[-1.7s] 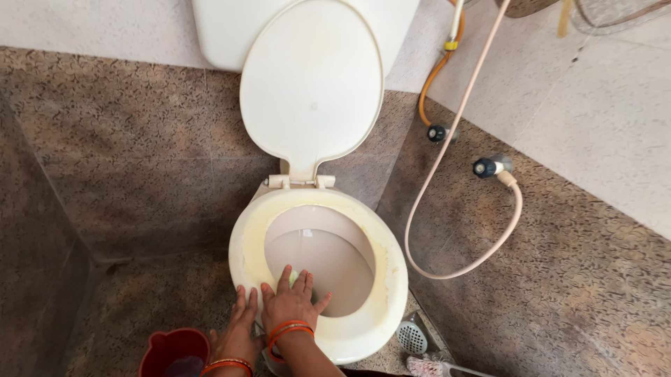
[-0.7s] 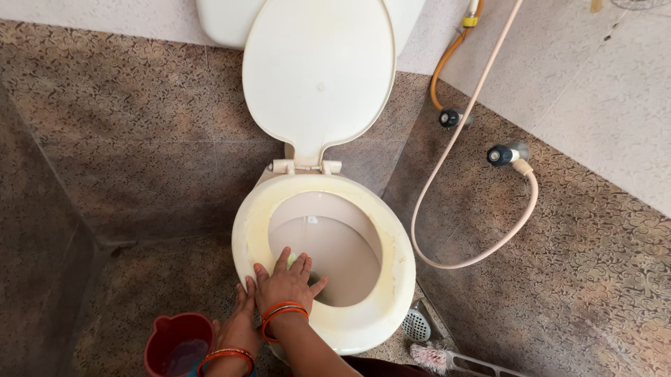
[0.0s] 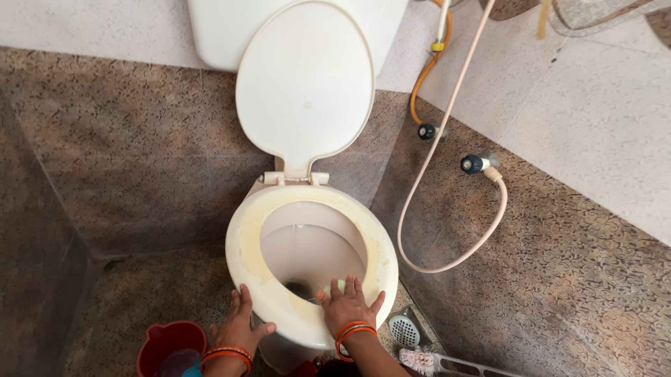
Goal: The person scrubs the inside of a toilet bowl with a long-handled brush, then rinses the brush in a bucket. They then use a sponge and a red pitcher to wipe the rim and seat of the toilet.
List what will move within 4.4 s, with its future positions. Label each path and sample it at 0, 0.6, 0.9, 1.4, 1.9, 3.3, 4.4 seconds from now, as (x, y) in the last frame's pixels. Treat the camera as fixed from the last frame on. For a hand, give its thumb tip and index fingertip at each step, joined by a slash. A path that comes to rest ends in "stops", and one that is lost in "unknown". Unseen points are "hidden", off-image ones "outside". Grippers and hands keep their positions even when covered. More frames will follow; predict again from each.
light green sponge: (338, 290) (292, 272) (306, 286) (325, 294) (287, 269) (279, 261) (271, 258)
left hand: (273, 322)/(240, 286) (269, 321)/(240, 283) (269, 322)/(236, 286) (268, 323)/(236, 290) (260, 323)/(236, 282) (260, 327)/(235, 283) (248, 304)/(228, 283)
right hand: (323, 292)/(335, 279) (268, 271)/(290, 262) (290, 288)/(308, 274) (307, 296)/(324, 281) (261, 271)/(286, 257) (253, 264)/(278, 249) (241, 261)/(273, 245)

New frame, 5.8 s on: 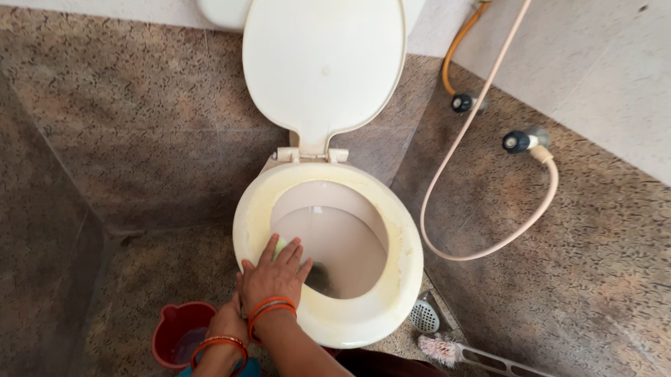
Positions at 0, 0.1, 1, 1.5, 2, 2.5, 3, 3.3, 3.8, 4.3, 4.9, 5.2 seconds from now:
light green sponge: (280, 249) (276, 243) (281, 273) (253, 238) (246, 234) (257, 282) (250, 246) (251, 224) (257, 244) (286, 273) (241, 242) (226, 235)
left hand: (251, 299)/(236, 284) (249, 303)/(241, 287) (252, 304)/(242, 280) (215, 281)/(222, 287) (213, 269)/(228, 276) (221, 277)/(236, 290) (216, 268)/(228, 279) (219, 263)/(225, 263) (217, 266)/(231, 268) (232, 272)/(238, 282) (215, 266)/(225, 278) (204, 264)/(216, 266)
right hand: (245, 264)/(279, 237) (244, 256)/(275, 229) (258, 293)/(274, 256) (232, 260)/(245, 222) (226, 257)/(235, 217) (247, 313)/(243, 266) (227, 272)/(239, 229) (227, 259)/(239, 209) (224, 269)/(247, 223) (269, 317)/(277, 254) (223, 268)/(229, 225) (215, 263)/(217, 224)

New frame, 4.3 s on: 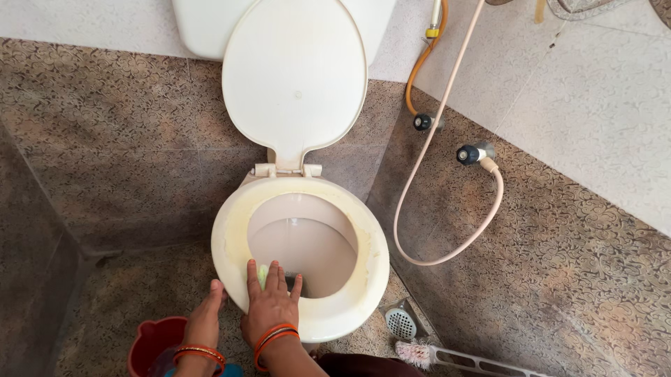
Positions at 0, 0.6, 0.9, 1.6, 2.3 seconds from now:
light green sponge: (264, 276) (223, 250) (209, 246) (246, 277) (321, 296)
left hand: (214, 278)/(220, 290) (199, 274)/(207, 286) (188, 271)/(199, 275) (212, 279)/(212, 275) (124, 315)/(91, 291)
right hand: (248, 317)/(256, 259) (206, 275)/(212, 235) (198, 272)/(201, 235) (240, 313)/(241, 263) (294, 341)/(322, 271)

